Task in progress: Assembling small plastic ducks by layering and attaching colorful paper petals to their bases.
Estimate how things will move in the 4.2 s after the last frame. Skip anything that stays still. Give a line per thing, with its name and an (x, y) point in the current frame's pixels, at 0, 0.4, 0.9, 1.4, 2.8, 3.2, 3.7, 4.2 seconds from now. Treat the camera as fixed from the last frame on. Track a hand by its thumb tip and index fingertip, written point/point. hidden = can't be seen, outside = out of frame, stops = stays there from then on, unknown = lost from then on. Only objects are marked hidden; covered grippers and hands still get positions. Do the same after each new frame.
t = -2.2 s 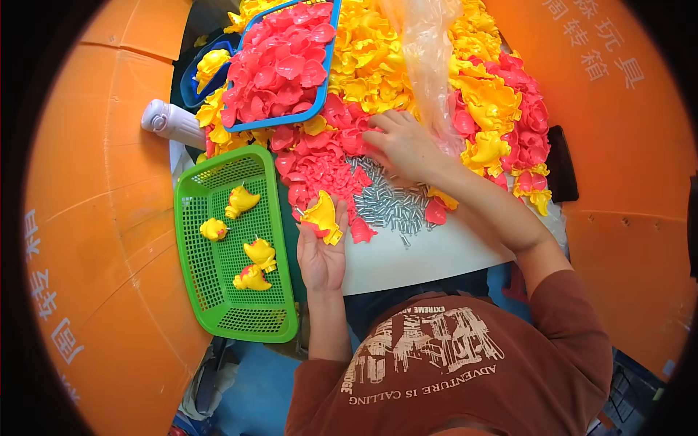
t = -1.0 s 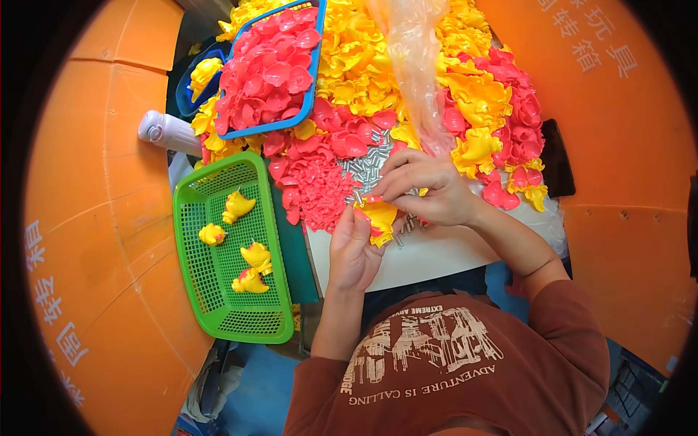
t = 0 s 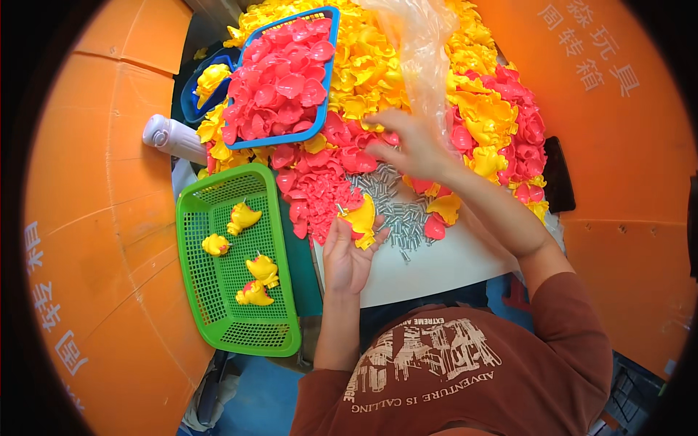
yellow toy body with pink belly: (361, 220) (361, 201) (362, 196) (363, 191) (386, 220) (391, 223) (397, 223) (397, 223)
yellow toy half shell: hidden (368, 153) (415, 159) (404, 211) (397, 215) (400, 217) (408, 219) (407, 219)
left hand: (338, 220)/(353, 206) (332, 204)/(352, 181) (329, 210)/(358, 171) (352, 199)/(359, 181) (362, 208)/(377, 185) (369, 211)/(382, 185) (370, 206)/(388, 183) (371, 213)/(386, 185)
right hand: (368, 158)/(363, 134) (388, 164)/(391, 163) (427, 193)/(433, 168) (424, 196)/(418, 167) (415, 237)/(390, 194) (415, 243)/(390, 201) (424, 243)/(397, 198) (421, 243)/(397, 198)

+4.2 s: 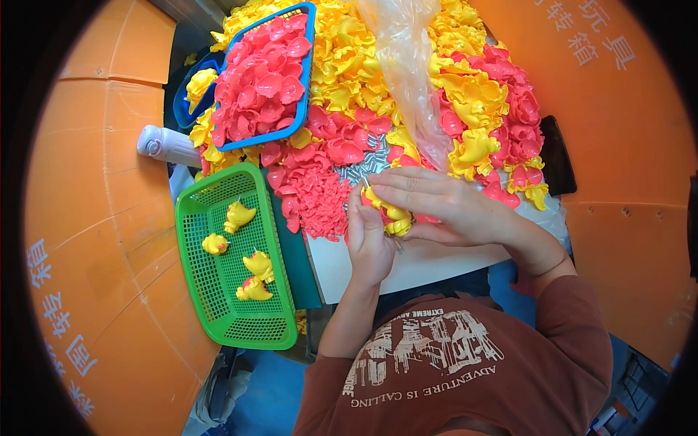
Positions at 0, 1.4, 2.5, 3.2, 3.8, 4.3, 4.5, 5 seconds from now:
yellow toy body with pink belly: (386, 214) (355, 208) (256, 242) stops
yellow toy half shell: (392, 209) (362, 205) hidden hidden hidden hidden hidden hidden
second yellow toy body shell: hidden hidden (336, 202) (355, 217) (362, 213) (374, 220) (370, 221) (358, 241)
small metal pin: hidden hidden hidden hidden hidden (354, 204) (350, 207) (329, 215)
left hand: (355, 205)/(371, 176) (361, 219)/(347, 197) (332, 204)/(322, 188) (344, 213)/(345, 205) (354, 206)/(356, 196) (364, 208)/(371, 197) (358, 212)/(365, 201) (349, 232)/(355, 221)
right hand: (408, 233)/(377, 189) (369, 190)/(366, 196) (395, 161)/(390, 150) (386, 204)/(386, 198) (371, 193)/(371, 188) (363, 200)/(364, 198) (361, 203)/(362, 198) (340, 224)/(342, 219)

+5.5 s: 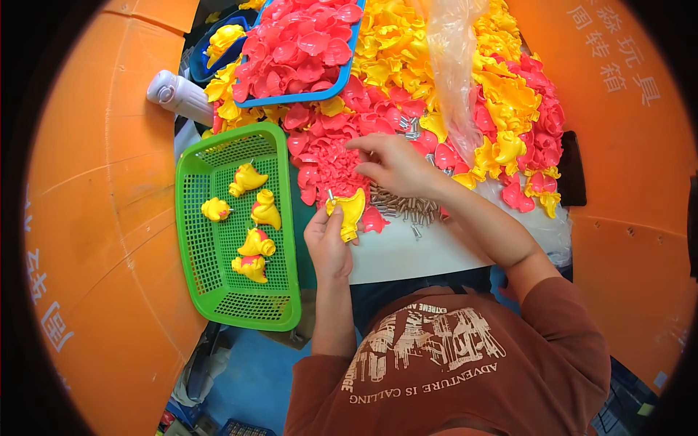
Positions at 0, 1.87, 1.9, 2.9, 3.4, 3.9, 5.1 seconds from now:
second yellow toy body shell: (349, 213) (374, 182) (374, 182) (382, 178) (388, 179) (386, 179) (392, 177)
small metal pin: (330, 195) (353, 174) (353, 175) (361, 170) (365, 174) stops
pink petal-shaped belly piece: hidden (403, 191) (405, 190) (382, 189) (380, 192) (380, 195) (392, 191)
left hand: (337, 205)/(345, 199) (385, 179)/(375, 165) (386, 179)/(374, 165) (339, 181)/(373, 158) (351, 181)/(380, 158) (350, 190)/(377, 161) (353, 186)/(382, 155)
right hand: (362, 172)/(353, 152) (411, 193)/(401, 177) (411, 193)/(402, 175) (399, 199)/(394, 192) (396, 205)/(393, 198) (397, 204)/(393, 196) (406, 205)/(402, 192)

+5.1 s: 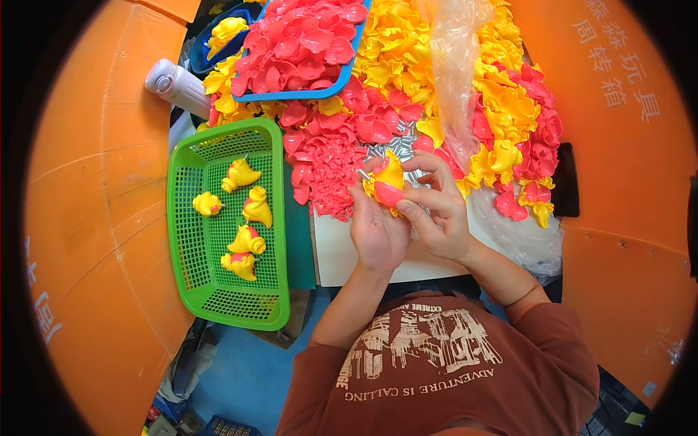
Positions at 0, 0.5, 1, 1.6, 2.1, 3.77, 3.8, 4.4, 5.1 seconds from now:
second yellow toy body shell: (388, 180) (392, 183) (391, 186) (363, 184) (393, 200) (400, 198) (403, 196) (406, 203) (409, 205)
small metal pin: (363, 174) (369, 176) (370, 178) (337, 176) hidden (378, 186) (382, 188) (387, 207) (388, 207)
pink petal-shaped belly piece: (387, 194) (385, 194) (384, 202) (352, 194) (380, 200) (386, 209) (389, 211) hidden hidden
yellow toy half shell: hidden hidden hidden hidden hidden (404, 200) (407, 199) (413, 209) (416, 212)
small pink ridged strip: (376, 165) hidden hidden (352, 167) hidden (398, 180) (402, 179) (409, 191) (414, 195)
left hand: (348, 187)/(379, 157) (356, 185)/(385, 161) (356, 185)/(385, 164) (327, 187)/(357, 166) (360, 182)/(396, 168) (413, 212)/(396, 173) (412, 211)/(397, 173) (423, 228)/(397, 183) (419, 227)/(400, 182)
right hand: (401, 208)/(398, 195) (400, 209)/(399, 202) (397, 216)/(400, 206) (422, 133)/(421, 125) (410, 179)/(397, 174) (415, 237)/(413, 187) (416, 234)/(415, 180) (427, 220)/(414, 163) (432, 205)/(416, 178)

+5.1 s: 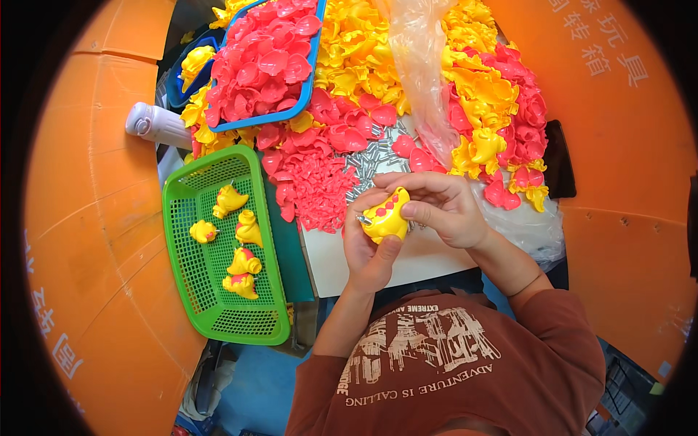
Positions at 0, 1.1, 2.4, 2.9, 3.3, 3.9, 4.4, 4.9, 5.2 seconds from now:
second yellow toy body shell: (384, 214) (389, 201) (386, 202) (377, 203) (375, 199) (382, 199) (384, 201) (388, 210) (388, 212)
small metal pin: (363, 219) (373, 209) (363, 193) (355, 181) (354, 183) (359, 187) (362, 196) (383, 212) (386, 216)
yellow toy half shell: (392, 220) (394, 209) (389, 195) (381, 193) (378, 193) (385, 194) (387, 196) (397, 210) (396, 213)
left hand: (395, 236)/(374, 191) (401, 218)/(370, 185) (388, 215)/(368, 176) (373, 210)/(356, 175) (378, 211)/(356, 175) (383, 212)/(363, 178) (381, 220)/(361, 182) (392, 223)/(371, 190) (393, 225)/(374, 193)
right hand: (407, 211)/(388, 186) (411, 185)/(398, 176) (392, 206)/(376, 167) (392, 211)/(366, 171) (389, 218)/(367, 174) (390, 216)/(375, 170) (391, 215)/(374, 171) (394, 230)/(379, 184) (393, 237)/(381, 190)

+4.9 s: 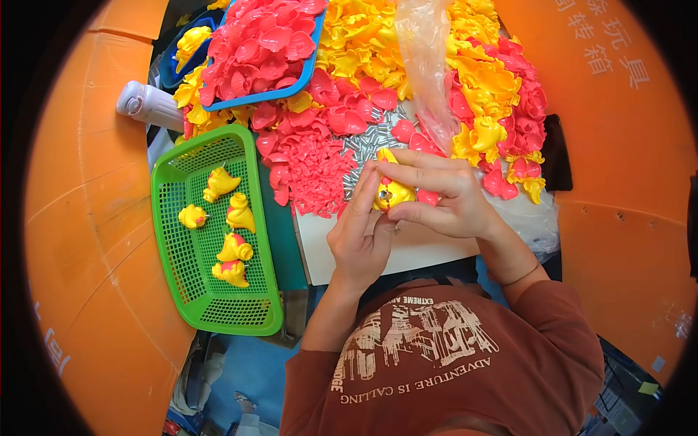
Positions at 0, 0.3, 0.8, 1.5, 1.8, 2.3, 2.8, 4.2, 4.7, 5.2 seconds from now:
second yellow toy body shell: (390, 194) (390, 195) (400, 198) (395, 191) (391, 197) (391, 184) (380, 180) (383, 186) (384, 188) (398, 182)
small metal pin: (385, 195) (388, 200) (393, 203) (381, 200) (366, 195) (386, 182) hidden (355, 166) (357, 171) (362, 162)
pink petal-shaped belly piece: hidden hidden hidden hidden hidden (374, 200) (377, 186) (377, 188) (379, 194) (399, 179)
yellow toy half shell: (399, 194) (399, 196) (408, 198) (402, 197) (394, 204) (396, 192) (386, 171) (385, 174) (386, 179) (407, 170)
small pink ridged strip: hidden hidden (394, 188) (400, 180) (392, 188) (401, 173) hidden hidden hidden hidden
left hand: (392, 208)/(372, 172) (394, 210)/(377, 175) (403, 214)/(386, 178) (412, 216)/(375, 166) (388, 216)/(375, 174) (400, 205)/(372, 165) (383, 197)/(358, 164) (376, 193)/(361, 169) (386, 201)/(367, 171) (390, 195)/(359, 160)
right hand: (396, 215)/(382, 166) (395, 221)/(385, 172) (405, 223)/(386, 172) (410, 205)/(386, 161) (405, 211)/(393, 174) (412, 169)/(397, 155) (399, 195)/(380, 155) (402, 194)/(375, 156) (401, 205)/(378, 162) (417, 158)/(372, 152)

